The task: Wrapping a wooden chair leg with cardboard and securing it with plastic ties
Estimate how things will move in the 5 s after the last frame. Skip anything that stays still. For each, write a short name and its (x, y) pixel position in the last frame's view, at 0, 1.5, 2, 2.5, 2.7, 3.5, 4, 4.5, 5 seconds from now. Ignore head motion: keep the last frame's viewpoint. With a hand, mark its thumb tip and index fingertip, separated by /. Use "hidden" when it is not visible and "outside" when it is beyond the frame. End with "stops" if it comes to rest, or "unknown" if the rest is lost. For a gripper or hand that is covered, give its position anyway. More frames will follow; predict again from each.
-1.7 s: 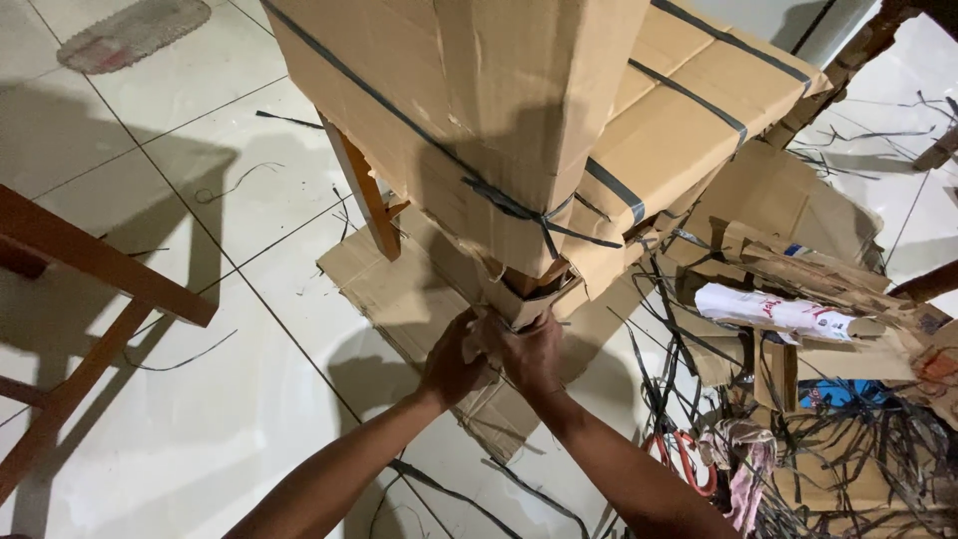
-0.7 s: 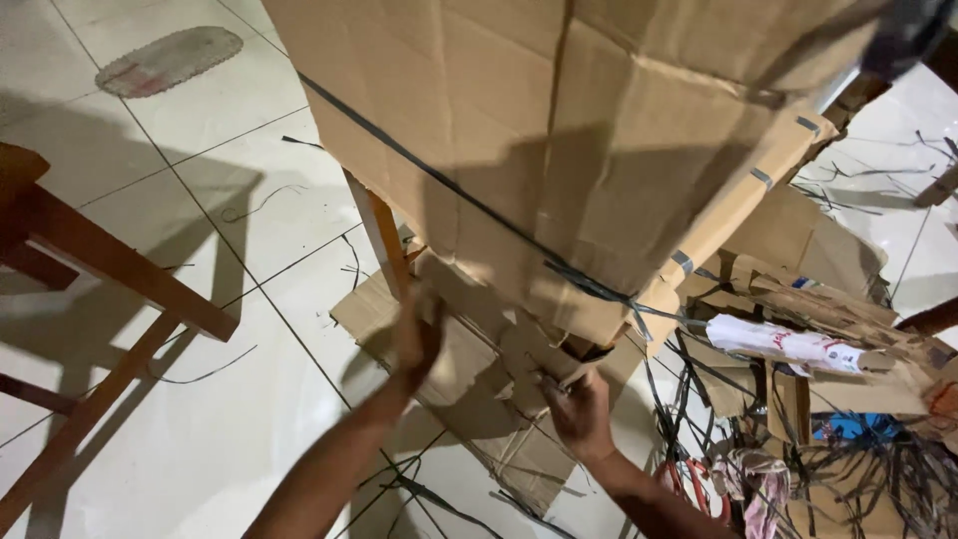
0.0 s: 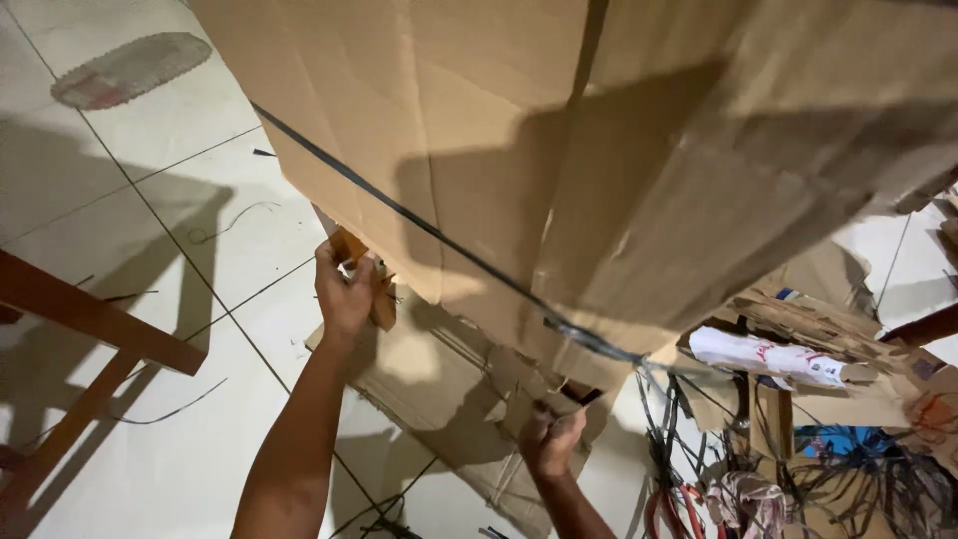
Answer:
wooden chair wrapped in cardboard: (509, 195) (544, 176) (552, 189) stops
curled cardboard piece: hidden hidden hidden outside outside outside outside (602, 503) (500, 363)
left hand: (365, 258)/(344, 241) (481, 364)/(461, 360) (510, 437)/(498, 452) (651, 480)/(650, 479) (703, 513)/(698, 511) outside outside/(741, 535) (614, 448)/(605, 429) (496, 367)/(454, 318)
right hand: (549, 402)/(535, 401) (662, 257)/(704, 241) (645, 332)/(638, 329) (781, 481)/(776, 487) outside outside outside (618, 515)/(629, 474) (502, 372)/(534, 350)

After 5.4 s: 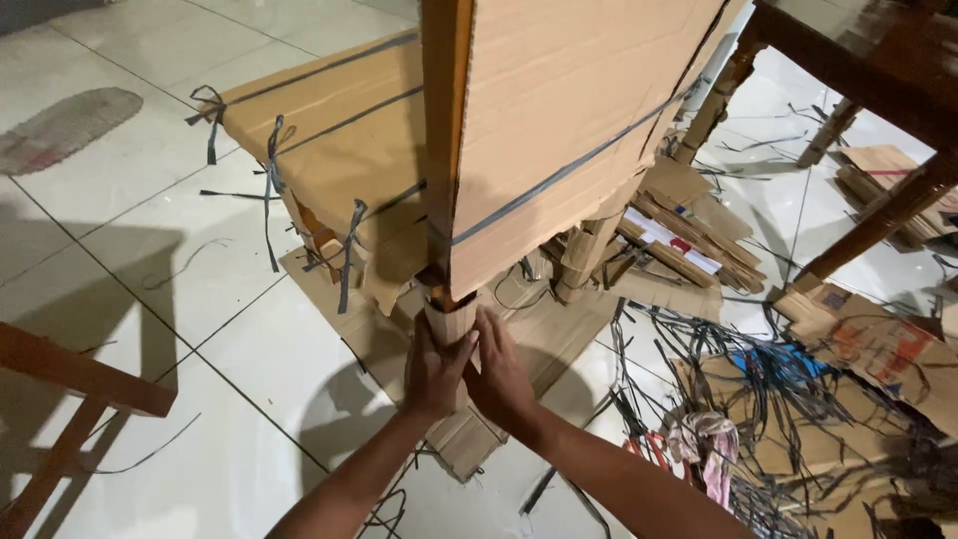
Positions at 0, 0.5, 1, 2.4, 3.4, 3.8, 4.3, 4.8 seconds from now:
black plastic tie: (587, 503) (587, 503) (584, 494) (531, 414) (533, 425) (520, 427) (517, 426) (601, 429)
left hand: (475, 334)/(437, 310) (476, 331)/(462, 300) (477, 321)/(469, 305) (485, 347)/(421, 309) (470, 415)/(415, 385) (510, 420)/(512, 412) (514, 422)/(512, 426) (498, 416)/(498, 418)
right hand: (462, 359)/(476, 309) (436, 367)/(466, 303) (568, 498)/(588, 478) (524, 398)/(524, 405) (524, 404)/(526, 408) (522, 416)/(522, 431) (527, 423)/(526, 438) (604, 460)/(607, 451)

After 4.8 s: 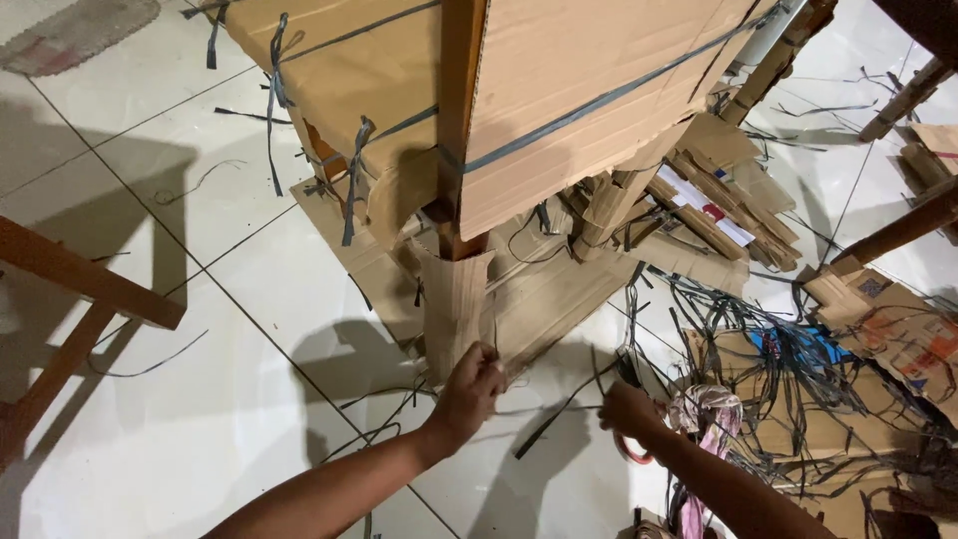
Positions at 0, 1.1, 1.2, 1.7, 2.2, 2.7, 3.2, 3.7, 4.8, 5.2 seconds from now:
curled cardboard piece: (455, 308) (455, 308) (461, 308) (462, 284) (465, 285) (463, 289) (461, 291) (458, 293) (461, 300) (461, 305)
black plastic tie: (603, 392) (553, 358) (555, 348) (511, 309) (534, 289) (508, 267) (504, 272) (497, 271) (456, 277) (445, 283)
left hand: (501, 369)/(500, 371) (480, 332)/(445, 304) (479, 309)/(425, 274) (489, 269)/(453, 240) (495, 275)/(482, 246) (497, 277)/(491, 252) (497, 274)/(490, 254) (486, 277)/(473, 256) (430, 273)/(432, 277) (446, 281)/(446, 285)
right hand: (603, 422)/(606, 414) (536, 335)/(518, 339) (518, 322)/(511, 312) (481, 269)/(489, 252) (528, 271)/(511, 276) (491, 259)/(486, 261) (450, 285)/(456, 261) (438, 274)/(456, 256) (435, 289)/(431, 258) (445, 287)/(450, 258)

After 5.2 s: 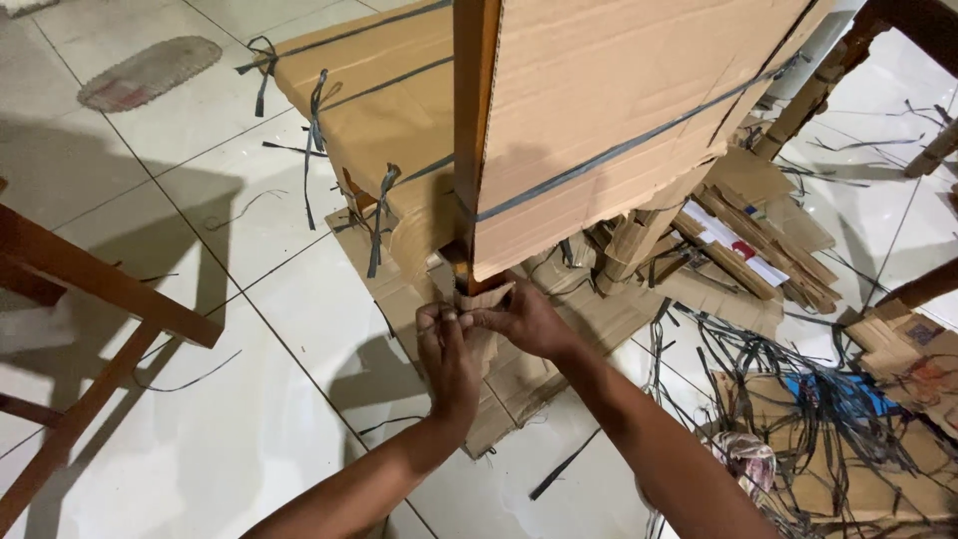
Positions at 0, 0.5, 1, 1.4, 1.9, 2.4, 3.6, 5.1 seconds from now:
black plastic tie: (464, 311) (483, 307) (480, 309) (485, 312) (501, 321) (502, 325) (478, 311) (474, 308)
left hand: (465, 310)/(464, 314) (458, 310)/(463, 319) (474, 310)/(477, 318) (474, 315)/(472, 322) (487, 337)/(490, 338) (487, 330)/(491, 330) (472, 324)/(474, 323) (446, 302)/(456, 325)
right hand: (464, 316)/(470, 287) (490, 304)/(513, 298) (487, 326)/(481, 317) (497, 314)/(496, 316) (496, 323)/(504, 311) (508, 331)/(506, 327) (494, 323)/(492, 328) (496, 318)/(487, 313)

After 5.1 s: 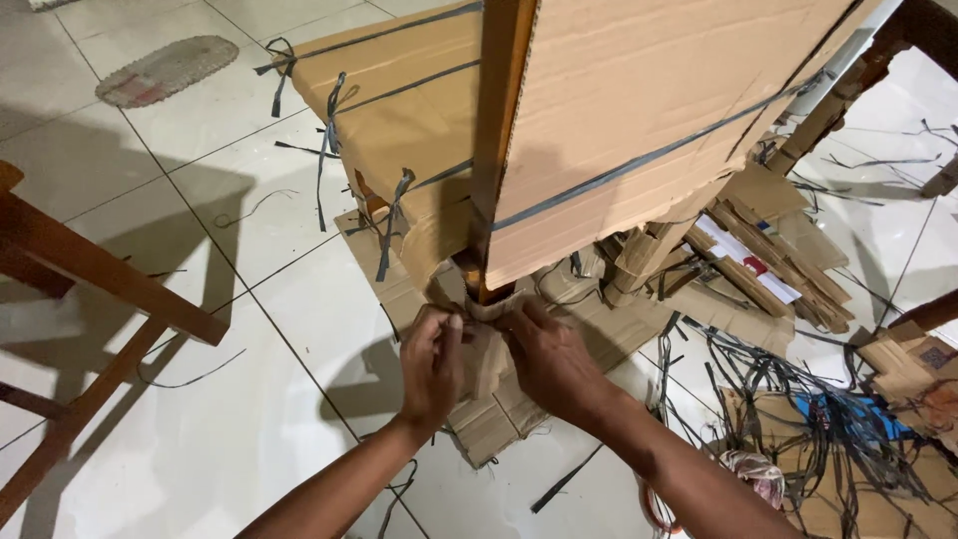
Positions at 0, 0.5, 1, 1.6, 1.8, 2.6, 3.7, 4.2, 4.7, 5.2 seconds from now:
left hand: (453, 314)/(462, 338) (474, 326)/(481, 352) (462, 304)/(465, 334) (454, 318)/(464, 342) (469, 332)/(476, 351) (476, 335)/(483, 341) (471, 347)/(486, 354) (472, 346)/(478, 354) (482, 350)/(487, 352) (479, 338)/(491, 328)
right hand: (504, 333)/(494, 327) (501, 332)/(497, 331) (499, 337)/(488, 338) (516, 325)/(501, 325) (519, 326)/(505, 332) (528, 343)/(502, 337) (518, 321)/(511, 322) (500, 332)/(497, 331) (488, 337)/(485, 331) (496, 337)/(494, 336)

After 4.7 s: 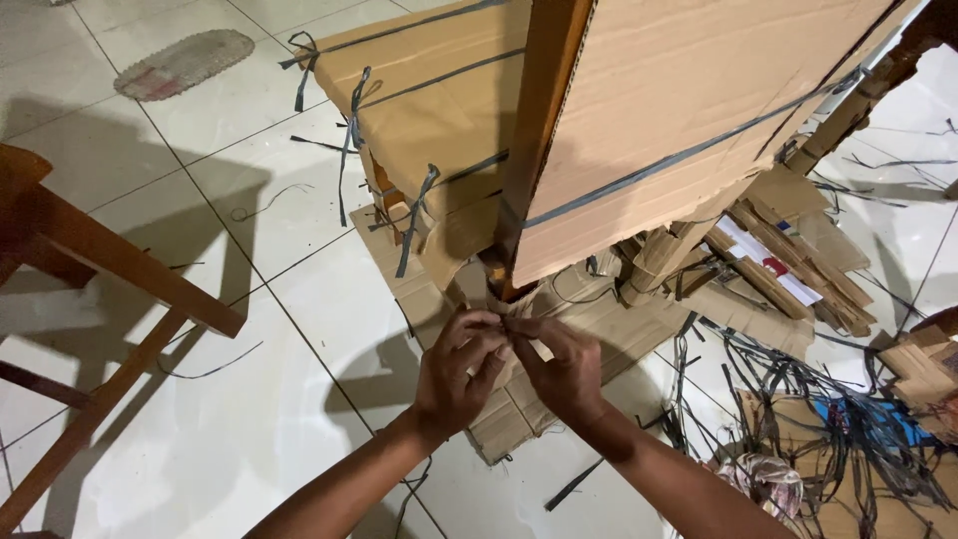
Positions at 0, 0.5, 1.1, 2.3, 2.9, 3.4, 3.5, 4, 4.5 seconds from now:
left hand: (503, 345)/(507, 347) (498, 332)/(511, 322) (508, 332)/(515, 325) (503, 327)/(504, 319) (501, 326)/(504, 318) (499, 324)/(499, 321) (500, 326)/(499, 325) (491, 318)/(494, 317) (491, 320)/(490, 317)
right hand: (507, 332)/(505, 326) (515, 332)/(513, 331) (520, 331)/(516, 330) (514, 328)/(513, 327) (509, 332)/(508, 326) (507, 332)/(507, 324) (505, 332)/(505, 322) (514, 332)/(516, 334) (518, 341)/(522, 345)

